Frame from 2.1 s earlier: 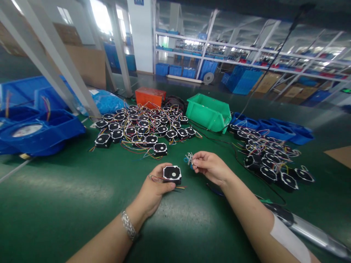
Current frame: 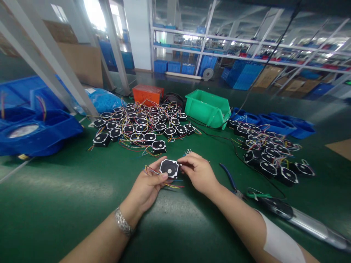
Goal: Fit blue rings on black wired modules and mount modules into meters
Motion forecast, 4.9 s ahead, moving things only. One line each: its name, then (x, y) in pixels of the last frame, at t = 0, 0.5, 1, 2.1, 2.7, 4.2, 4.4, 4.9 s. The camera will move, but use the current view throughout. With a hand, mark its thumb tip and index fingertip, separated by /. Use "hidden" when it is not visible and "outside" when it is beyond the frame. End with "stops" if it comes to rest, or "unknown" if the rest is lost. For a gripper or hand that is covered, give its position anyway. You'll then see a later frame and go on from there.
black wired module: (169, 169) (169, 169) (170, 171) (170, 172) (175, 181) (178, 194) (178, 195) (170, 178)
left hand: (169, 174)/(167, 157) (168, 173)/(167, 158) (170, 175)/(168, 159) (168, 171)/(164, 162) (174, 179)/(172, 170) (180, 188)/(174, 179) (180, 188)/(174, 180) (168, 170)/(165, 170)
right hand: (182, 166)/(177, 164) (181, 167)/(180, 165) (185, 165)/(183, 163) (189, 177)/(190, 179) (182, 169)/(182, 164) (176, 174)/(176, 171) (172, 176)/(176, 174) (232, 144)/(236, 141)

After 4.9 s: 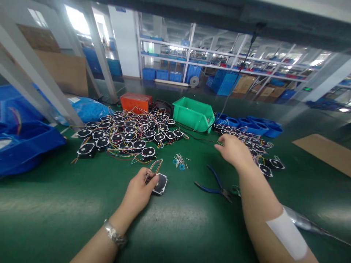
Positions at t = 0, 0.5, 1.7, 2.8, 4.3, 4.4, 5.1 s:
black wired module: (159, 183) (156, 158) stops
black wired module: (231, 157) (233, 157) (157, 178) (156, 177) (153, 177) (153, 177) (155, 179)
left hand: (158, 176)/(155, 176) (174, 198)/(174, 186) (157, 175)/(161, 172) (159, 174)/(161, 174) (159, 175)/(158, 175) (158, 174)/(158, 174) (159, 176)/(160, 172)
right hand: (215, 147)/(219, 143) (234, 152)/(240, 148) (182, 166)/(184, 166) (190, 155)/(189, 153) (183, 168)/(181, 167) stops

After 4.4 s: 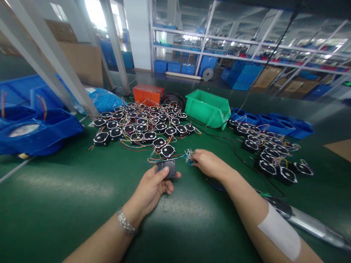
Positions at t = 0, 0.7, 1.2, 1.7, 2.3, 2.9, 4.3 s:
black wired module: (167, 170) (170, 173) (170, 172) (171, 172) (169, 170) (166, 167) (174, 180)
left hand: (170, 167)/(170, 168) (171, 170)/(172, 166) (172, 173)/(168, 161) (172, 177)/(170, 162) (170, 174)/(168, 160) (169, 171)/(165, 161) (174, 180)/(175, 169)
right hand: (195, 164)/(192, 163) (193, 162)/(190, 164) (190, 158)/(189, 157) (181, 162)/(181, 162) (182, 164)/(180, 165) (176, 170)/(177, 170) (180, 167)/(181, 166)

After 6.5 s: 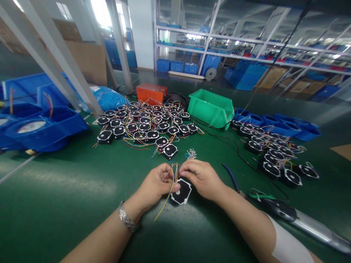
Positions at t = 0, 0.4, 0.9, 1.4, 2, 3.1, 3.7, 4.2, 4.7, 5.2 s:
black wired module: (181, 191) (180, 193) (163, 169) (150, 150) stops
black wired module: (271, 169) (271, 169) (271, 169) (275, 169) (275, 162) (172, 169) (173, 174) (169, 169) (167, 167) (165, 165)
small blue ring: hidden hidden hidden (192, 163) (192, 163) (190, 160) (173, 177) (168, 174) (165, 170) (163, 169)
left hand: (182, 187)/(177, 174) (181, 187)/(175, 175) (161, 163)/(153, 164) (148, 154)/(140, 148) (169, 169)/(170, 167) (169, 164)/(173, 164) (174, 167)/(178, 166) (173, 166)/(174, 166) (174, 166)/(170, 163) (173, 166)/(170, 163)
right hand: (180, 172)/(179, 175) (181, 177)/(175, 179) (192, 161)/(185, 154) (267, 164)/(270, 161) (267, 156)/(267, 151) (191, 161)/(193, 163) (178, 167)/(178, 170) (195, 162)/(193, 148) (192, 156)/(193, 158) (196, 151)/(195, 153)

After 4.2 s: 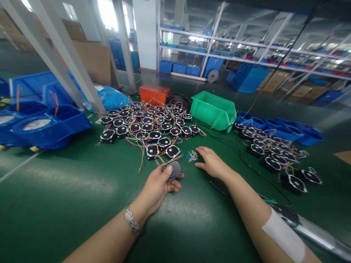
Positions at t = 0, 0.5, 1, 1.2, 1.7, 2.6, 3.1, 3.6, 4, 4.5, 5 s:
black wired module: (173, 170) (171, 168) (169, 167) (169, 168) (175, 169) (174, 171) (177, 174) (171, 166) (175, 174) (180, 180) (178, 178)
small blue ring: (171, 175) (167, 172) (166, 170) (166, 170) hidden hidden hidden hidden hidden hidden hidden
left hand: (175, 167)/(176, 167) (177, 168)/(172, 164) (176, 168)/(172, 164) (176, 169)/(172, 165) (177, 172)/(176, 164) (175, 172)/(172, 161) (177, 177)/(174, 163) (170, 169)/(169, 155) (173, 172)/(173, 161) (178, 178)/(175, 168) (176, 175)/(171, 167)
right hand: (196, 164)/(195, 149) (194, 157)/(195, 160) (198, 153)/(197, 155) (197, 153)/(197, 154) (192, 159)/(192, 161) (189, 162)/(189, 163) (186, 166)/(186, 169) (199, 167)/(194, 166) (194, 166)/(193, 166) (187, 166)/(184, 167) (188, 165)/(181, 164)

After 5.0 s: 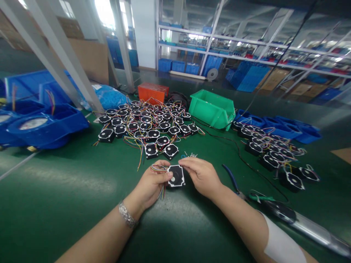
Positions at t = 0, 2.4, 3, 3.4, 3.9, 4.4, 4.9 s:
black wired module: (175, 176) (151, 158) stops
black wired module: (271, 162) (269, 162) (198, 159) (170, 167) (173, 167) (171, 168) (169, 166)
small blue ring: (183, 156) (183, 156) (184, 156) (185, 156) (177, 166) (169, 171) hidden
left hand: (174, 173)/(169, 165) (172, 179)/(174, 174) (171, 168)/(184, 169) (171, 164)/(171, 162) (170, 162)/(174, 163) (171, 164)/(172, 165) (172, 165)/(171, 163)
right hand: (186, 163)/(179, 162) (264, 167)/(269, 162) (198, 171)/(199, 150) (186, 156)/(185, 153) (181, 161)/(182, 163) (190, 155)/(186, 151) (190, 169)/(185, 154)

